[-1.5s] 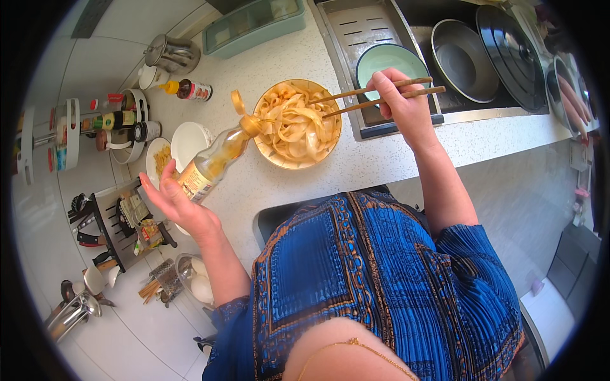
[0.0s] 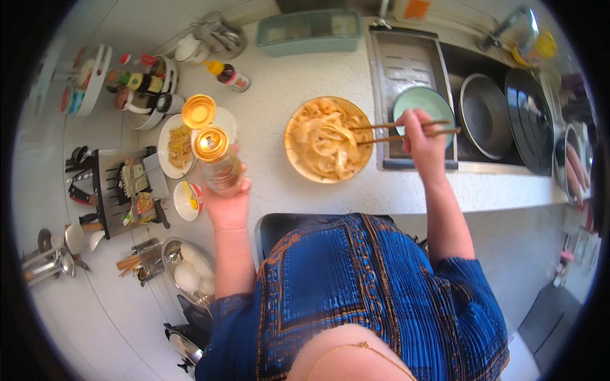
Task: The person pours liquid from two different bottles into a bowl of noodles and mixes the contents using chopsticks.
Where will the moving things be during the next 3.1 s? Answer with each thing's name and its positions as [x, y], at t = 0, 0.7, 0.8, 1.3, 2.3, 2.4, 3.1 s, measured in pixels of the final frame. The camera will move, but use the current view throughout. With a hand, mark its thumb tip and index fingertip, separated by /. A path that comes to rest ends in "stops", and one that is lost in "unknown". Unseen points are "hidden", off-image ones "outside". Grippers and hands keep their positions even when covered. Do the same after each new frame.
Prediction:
clear oil bottle with gold flip cap: [219, 166] [228, 154] [240, 152] [227, 159] [147, 82] [152, 78] [176, 76]
pair of wooden chopsticks: [400, 132] [385, 120] [385, 120] [385, 120] hidden hidden hidden
left hand: [200, 167]/[216, 144] [215, 152]/[236, 127] [220, 149]/[241, 125] [213, 161]/[227, 145] [138, 174]/[150, 144] [138, 175]/[148, 143] [135, 175]/[144, 143]
right hand: [410, 113]/[403, 126] [407, 161]/[400, 162] [378, 159]/[370, 157] [194, 116]/[203, 122] [148, 69]/[141, 61] [152, 66]/[145, 59] [173, 70]/[157, 62]

